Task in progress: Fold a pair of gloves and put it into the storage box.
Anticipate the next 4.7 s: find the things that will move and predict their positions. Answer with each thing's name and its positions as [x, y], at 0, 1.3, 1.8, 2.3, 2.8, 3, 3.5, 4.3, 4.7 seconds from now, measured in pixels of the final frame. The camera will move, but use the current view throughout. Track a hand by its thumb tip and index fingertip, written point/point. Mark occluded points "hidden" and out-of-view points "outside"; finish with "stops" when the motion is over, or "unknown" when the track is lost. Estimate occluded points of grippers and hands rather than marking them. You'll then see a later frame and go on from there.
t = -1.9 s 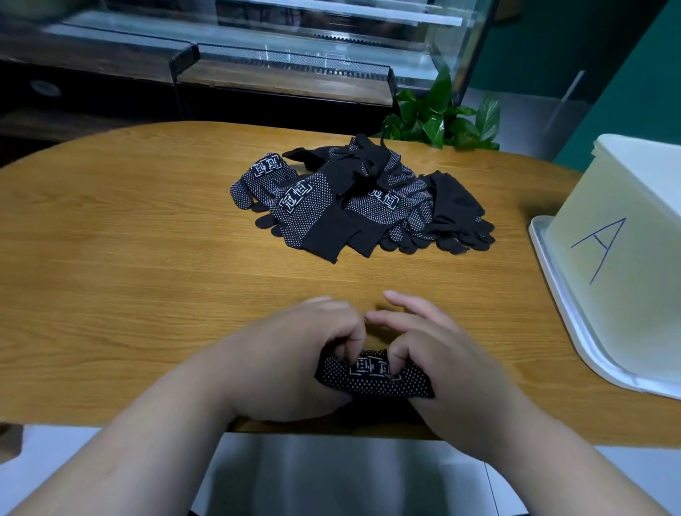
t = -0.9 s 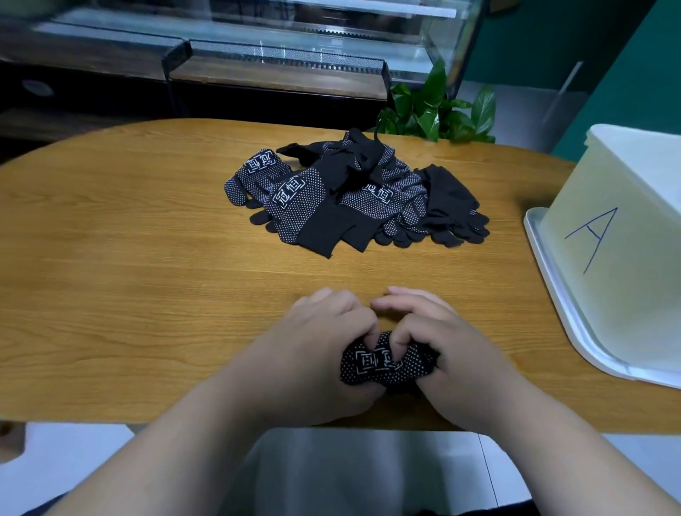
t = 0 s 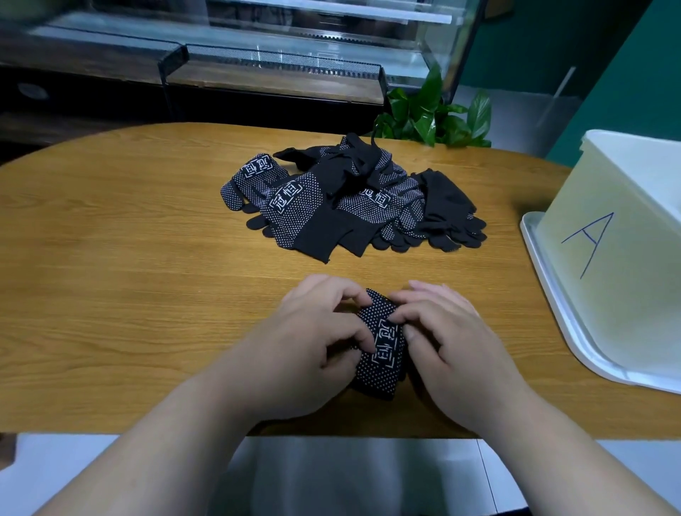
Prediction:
folded pair of black dotted gloves: [380, 344] [366, 359] [365, 364] [372, 366] [518, 330] outside outside outside outside
left hand: [357, 351]/[371, 352] [352, 351]/[352, 330] [348, 359]/[362, 334] [345, 355]/[366, 339] [440, 300]/[491, 276] [617, 248]/outside outside outside outside
right hand: [409, 324]/[387, 320] [378, 354]/[376, 340] [384, 360]/[389, 347] [413, 344]/[399, 344] [651, 284]/[641, 270] outside outside outside outside

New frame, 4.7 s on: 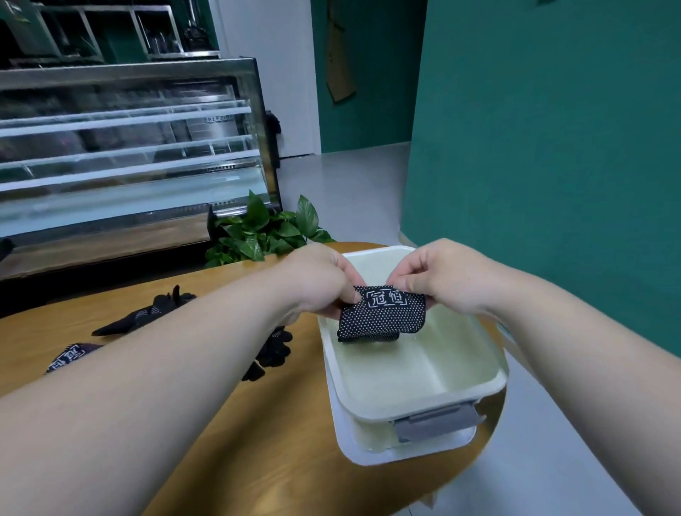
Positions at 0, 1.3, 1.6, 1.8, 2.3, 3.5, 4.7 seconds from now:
folded pair of black dotted gloves: [381, 312] [378, 354] [380, 353] [381, 352] [377, 350] [361, 392] hidden
black dotted glove: [95, 399] [95, 399] [95, 399] [95, 399] [95, 399] [95, 399] [70, 417]
left hand: [349, 300]/[361, 295] [356, 334]/[353, 331] unknown
right hand: [397, 284]/[390, 292] [391, 331]/[385, 341] [389, 327]/[384, 332] [389, 326]/[387, 331] [392, 317]/[394, 323] [171, 417]/[168, 427] [110, 414]/[115, 414]

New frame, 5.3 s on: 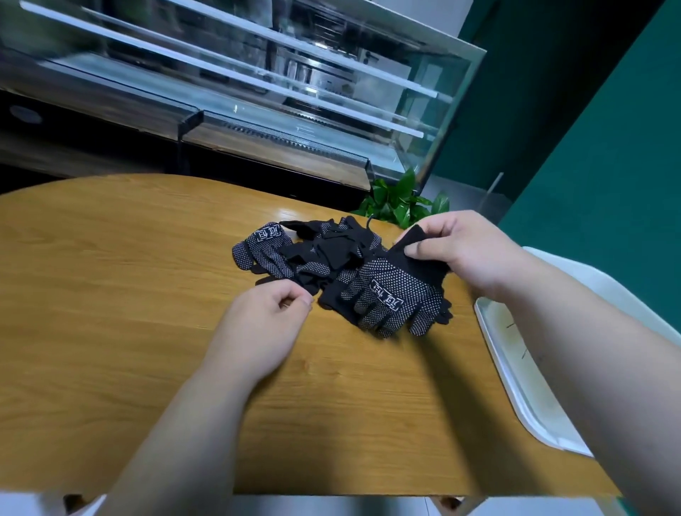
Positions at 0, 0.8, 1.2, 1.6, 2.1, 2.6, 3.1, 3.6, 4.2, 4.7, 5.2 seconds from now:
black dotted glove: [396, 287] [354, 392] [352, 389] [360, 390] [355, 401] stops
black dotted glove: [349, 287] [349, 287] [349, 287] [349, 287] [349, 287] [349, 287] [349, 287] [349, 287] [358, 277] [368, 284] [395, 253]
left hand: [304, 295]/[311, 306] [322, 324]/[324, 334] [347, 370]/[342, 342] [363, 409]/[352, 384] [357, 433]/[346, 335] [359, 413]/[342, 339] [365, 397]/[329, 324] [356, 397]/[343, 329] [338, 341]/[332, 308] [332, 329]/[331, 300] [338, 311]/[325, 277]
right hand: [409, 253]/[397, 251] [368, 377]/[363, 384] [354, 376]/[358, 343] [370, 389]/[369, 370] [359, 425]/[360, 356] [342, 387]/[336, 339] [346, 394]/[352, 334] [354, 375]/[362, 317] [331, 305]/[346, 291] [380, 266]/[374, 264] [422, 202]/[422, 207]

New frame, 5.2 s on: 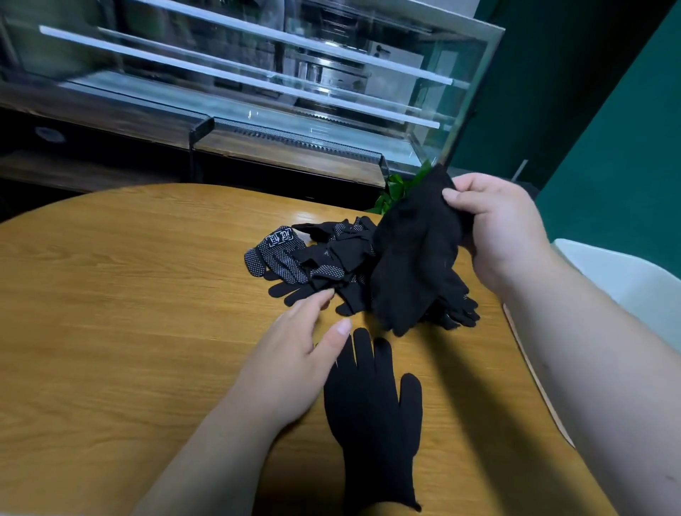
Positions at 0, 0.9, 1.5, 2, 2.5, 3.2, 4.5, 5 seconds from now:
black dotted glove: [413, 253] [402, 267] [294, 248] [223, 315] stops
black dotted glove: [278, 251] [278, 251] [278, 251] [278, 251] [266, 249] [343, 296] [368, 378] [375, 407]
left hand: [352, 319]/[338, 283] [323, 315]/[328, 296] [207, 261]/[223, 259] [155, 264]/[165, 258] [179, 263]/[194, 267] [330, 308]/[333, 278] [304, 305]/[321, 301] [323, 323]/[341, 327]
right hand: [441, 197]/[440, 202] [431, 213]/[427, 211] [325, 196]/[315, 192] [259, 235]/[263, 238] [264, 232]/[271, 243] [359, 262]/[348, 261] [391, 400]/[374, 390] [383, 480]/[370, 465]

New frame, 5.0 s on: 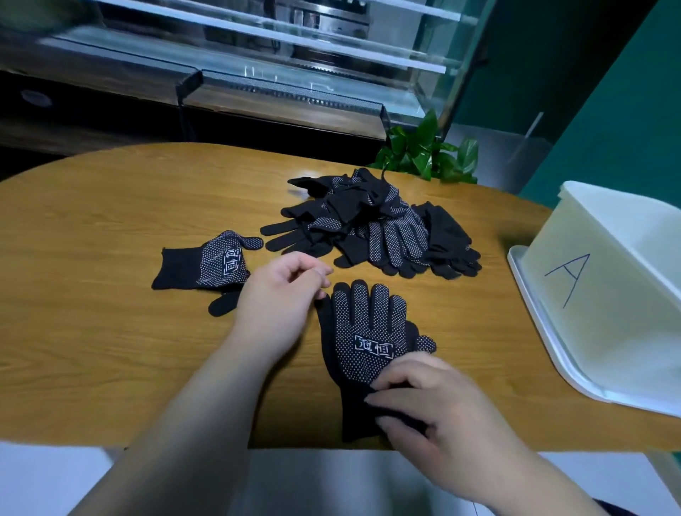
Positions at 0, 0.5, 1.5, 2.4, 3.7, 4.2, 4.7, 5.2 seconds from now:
black dotted glove: [338, 367] [338, 367] [372, 383] [424, 365] [427, 339] [416, 310] [431, 322] [420, 336]
black dotted glove: [371, 349] [378, 353] [386, 367] [428, 371] [424, 333] [410, 310] [428, 323] [417, 336]
left hand: [318, 270]/[336, 272] [363, 350]/[361, 353] [366, 464]/[375, 426] [423, 276]/[436, 276] [419, 347]/[424, 336] [425, 352]/[423, 328] [446, 359]/[422, 380] [424, 374]/[406, 384]
right hand: [379, 412]/[366, 400] [381, 408]/[356, 396] [387, 426]/[370, 420] [449, 262]/[436, 255] [454, 244]/[472, 262] [451, 248]/[433, 252] [468, 243]/[445, 251] [465, 248]/[447, 262]

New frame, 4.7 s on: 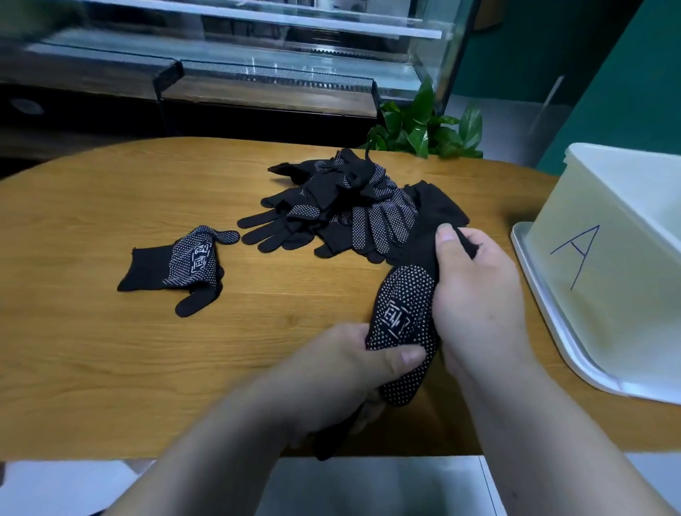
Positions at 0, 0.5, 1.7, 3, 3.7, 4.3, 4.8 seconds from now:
black dotted glove: [404, 314] [394, 330] [372, 343] [392, 276] [352, 302] [357, 356] [357, 356]
black dotted glove: [401, 316] [390, 330] [367, 348] [392, 276] [352, 297] [354, 345] [354, 345]
left hand: [420, 356]/[392, 381] [402, 372]/[379, 384] [391, 227]/[390, 241] [359, 196]/[360, 197] [341, 355]/[341, 338] [390, 347]/[372, 307] [402, 371]/[405, 309]
right hand: [445, 222]/[422, 233] [443, 228]/[424, 245] [401, 218]/[412, 230] [410, 179]/[422, 199] [389, 335]/[393, 327] [407, 346]/[392, 329] [393, 300]/[404, 306]

